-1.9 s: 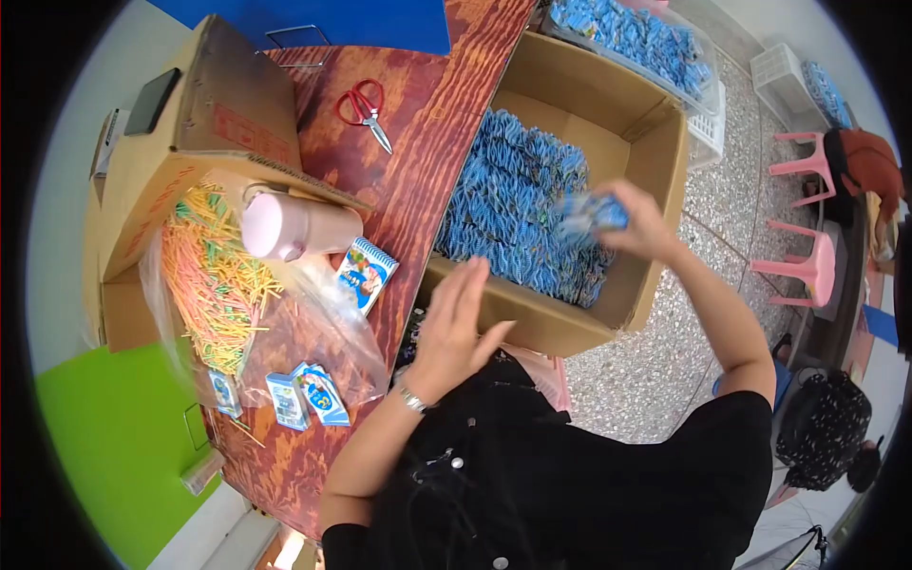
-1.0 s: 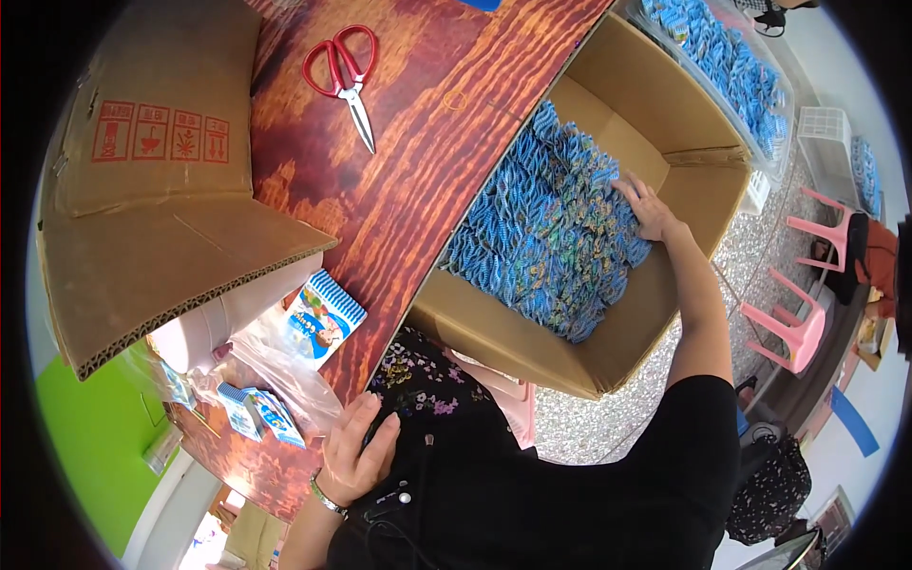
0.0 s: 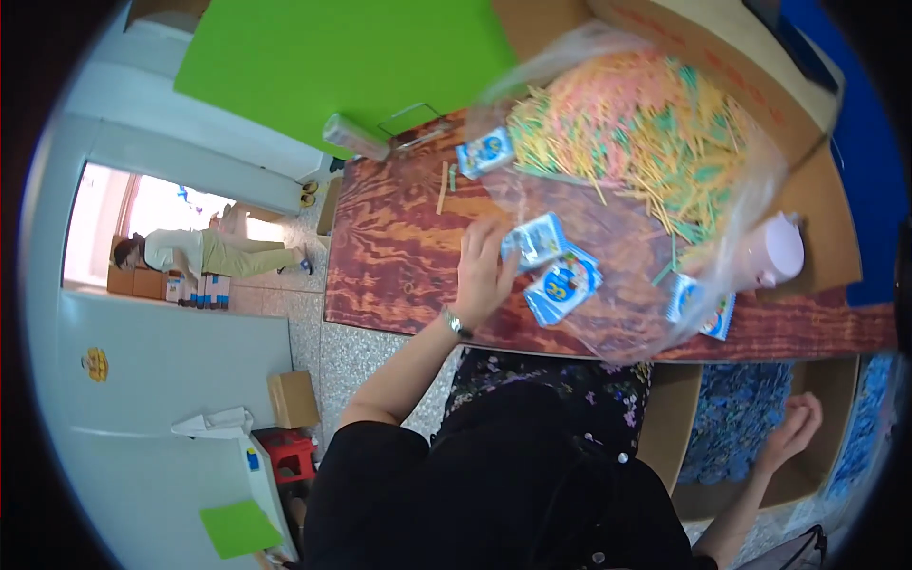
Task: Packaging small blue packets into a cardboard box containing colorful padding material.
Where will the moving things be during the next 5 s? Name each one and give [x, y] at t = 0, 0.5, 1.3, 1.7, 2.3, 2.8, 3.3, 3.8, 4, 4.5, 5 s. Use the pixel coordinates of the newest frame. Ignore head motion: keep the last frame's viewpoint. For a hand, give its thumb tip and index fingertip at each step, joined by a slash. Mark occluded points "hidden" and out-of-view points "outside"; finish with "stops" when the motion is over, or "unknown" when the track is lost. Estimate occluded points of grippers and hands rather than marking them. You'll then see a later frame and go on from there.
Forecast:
blue candy packet: [561, 286] [561, 286] [561, 286] [561, 286] [562, 272] [526, 272] [512, 256] [510, 273] [511, 271] [498, 252] [500, 151]
silver-backed blue packets: [534, 242] [534, 242] [534, 242] [542, 246] [536, 313] [525, 310] stops
left hand: [514, 252]/[508, 226] [488, 161]/[484, 160] [459, 158]/[453, 152] [541, 282]/[535, 247] [520, 334]/[533, 298] [533, 273]/[534, 260] [530, 269]/[525, 263] [522, 284]/[521, 270] [522, 284]/[520, 274] [515, 262]/[516, 251] [505, 145]/[523, 135]
right hand: [802, 409]/[806, 394] [516, 166]/[492, 140] [560, 208]/[569, 202] [580, 274]/[599, 250] [583, 272]/[594, 258] [543, 258]/[549, 247] [519, 252]/[515, 231] [523, 142]/[538, 137] [534, 140]/[542, 138] [541, 127]/[555, 128] [537, 175]/[536, 188]

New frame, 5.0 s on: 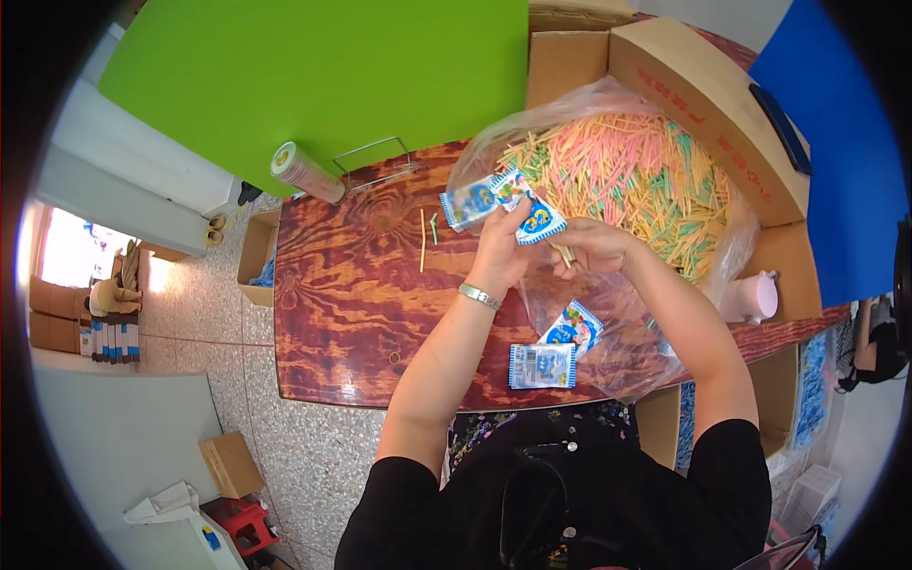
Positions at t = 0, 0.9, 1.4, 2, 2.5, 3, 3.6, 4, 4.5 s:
blue candy packet: [529, 209] [531, 311] [537, 338] [532, 323] [533, 334] [545, 329] [473, 279] [476, 236] [474, 281]
left hand: [524, 200]/[535, 188] [539, 317]/[541, 302] [545, 338]/[534, 333] [536, 328]/[519, 308] [538, 332]/[529, 313] [528, 334]/[532, 310] [476, 287]/[475, 272] [480, 238]/[469, 230] [484, 282]/[471, 268]
right hand: [551, 232]/[544, 244] [628, 218]/[628, 237] [617, 285]/[620, 284] [576, 329]/[590, 311] [586, 312]/[582, 303] [586, 319]/[585, 306] [585, 325]/[595, 308] [591, 305]/[595, 301] [509, 195]/[487, 167]

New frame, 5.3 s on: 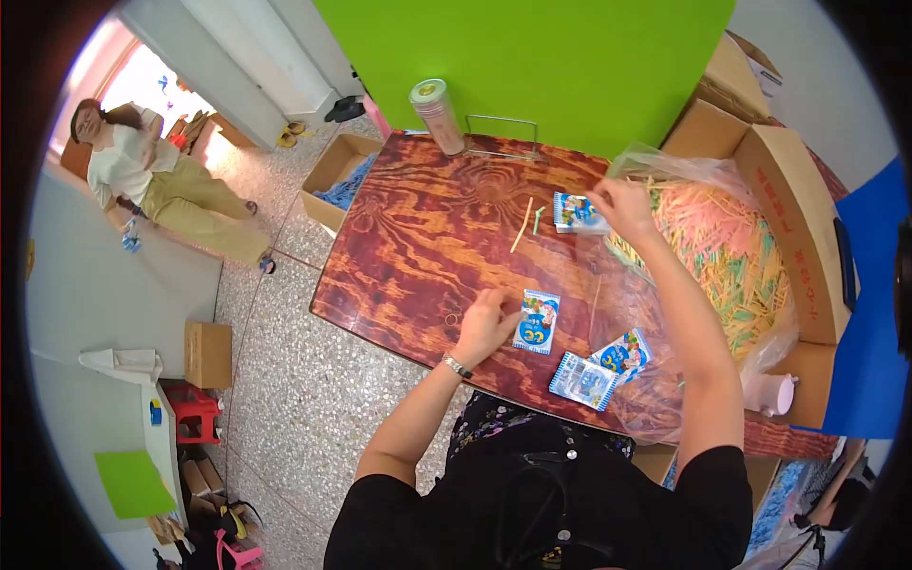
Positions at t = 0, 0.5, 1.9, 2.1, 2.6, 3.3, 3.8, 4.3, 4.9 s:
banded stack of blue and white wrappers: [130, 235] [130, 235] [616, 159] [629, 168] [633, 168] [630, 179] stops
left hand: [521, 314]/[512, 294] [243, 283]/[264, 276] [618, 208]/[609, 181] [623, 204]/[604, 165] [625, 212]/[612, 159] [607, 263]/[606, 240] [588, 261]/[575, 223] [589, 378]/[605, 339] [561, 341]/[537, 302]
right hand: [594, 195]/[598, 193] [644, 215]/[642, 210] [641, 231]/[641, 224] [646, 229]/[648, 223] [641, 226]/[640, 218] [632, 256]/[625, 239] [620, 276]/[611, 261] [649, 336]/[654, 325] [647, 341]/[655, 325]

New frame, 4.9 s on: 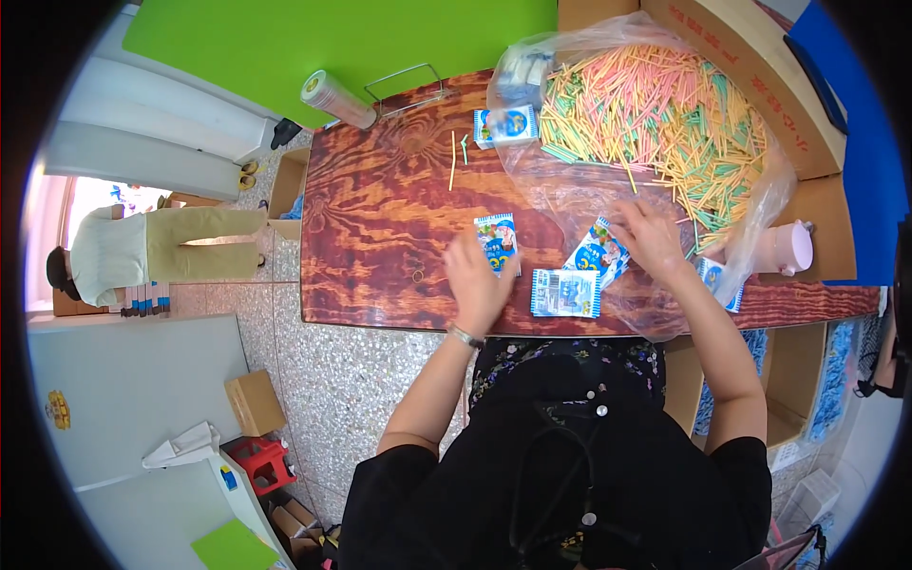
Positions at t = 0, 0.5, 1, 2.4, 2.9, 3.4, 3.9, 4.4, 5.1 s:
blue candy packet: [497, 244] [509, 241] [458, 170] [497, 139] stops
blue candy packet: [598, 254] [598, 254] [598, 254] [602, 252] [576, 219] [569, 232] [565, 236] [565, 233] [571, 117]
left hand: [523, 260]/[481, 230] [499, 249]/[488, 249] [452, 180]/[449, 184] [596, 256]/[594, 249] [563, 238]/[558, 232] [566, 242]/[563, 235] [571, 244]/[567, 239] [562, 242]/[559, 233] [576, 115]/[583, 113]
right hand: [616, 226]/[619, 207] [523, 219]/[522, 204] [477, 165]/[474, 152] [616, 238]/[617, 228] [578, 223]/[573, 202] [587, 151]/[602, 142] [582, 149]/[596, 138] [590, 137]/[596, 133] [627, 129]/[614, 133]

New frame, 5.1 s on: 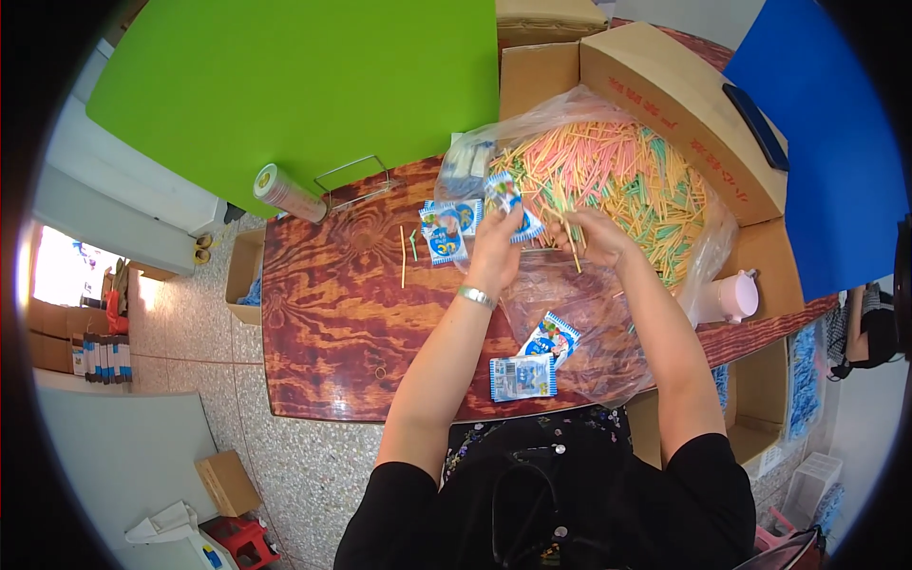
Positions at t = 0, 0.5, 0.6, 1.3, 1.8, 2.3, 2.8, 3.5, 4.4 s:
blue candy packet: [513, 207] [530, 199] [523, 208] [523, 303] [515, 294] [528, 306] [530, 304] [524, 291] [444, 242]
left hand: [517, 206]/[524, 201] [532, 196]/[543, 193] [535, 218]/[535, 219] [518, 318]/[519, 303] [516, 310]/[518, 294] [523, 318]/[528, 300] [535, 314]/[530, 295] [525, 303]/[526, 288] [438, 242]/[426, 240]
right hand: [567, 210]/[555, 214] [557, 230]/[556, 241] [576, 235]/[577, 246] [607, 284]/[609, 279] [599, 281]/[602, 278] [613, 267]/[615, 261] [584, 292]/[581, 284] [554, 290]/[529, 252] [557, 333]/[564, 314]

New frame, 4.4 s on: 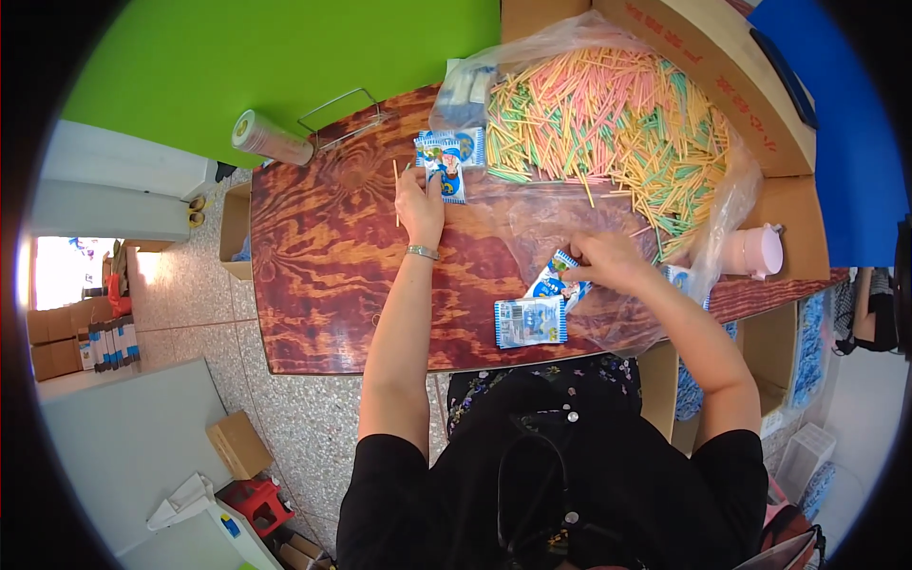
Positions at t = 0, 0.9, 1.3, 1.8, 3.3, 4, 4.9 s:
blue candy packet: [559, 279] [565, 272] [580, 271] [565, 248] [543, 257] stops
left hand: [438, 176]/[424, 174] [557, 273]/[541, 269] [552, 270]/[547, 254] [558, 259]/[544, 262] [530, 265]/[529, 236] [529, 260]/[530, 233] [525, 257]/[527, 234]
right hand: [569, 274]/[577, 253] [577, 264]/[578, 252] [595, 254]/[591, 236] [564, 234]/[558, 218] [529, 161]/[533, 156] [585, 184]/[595, 169] [612, 171]/[605, 181]

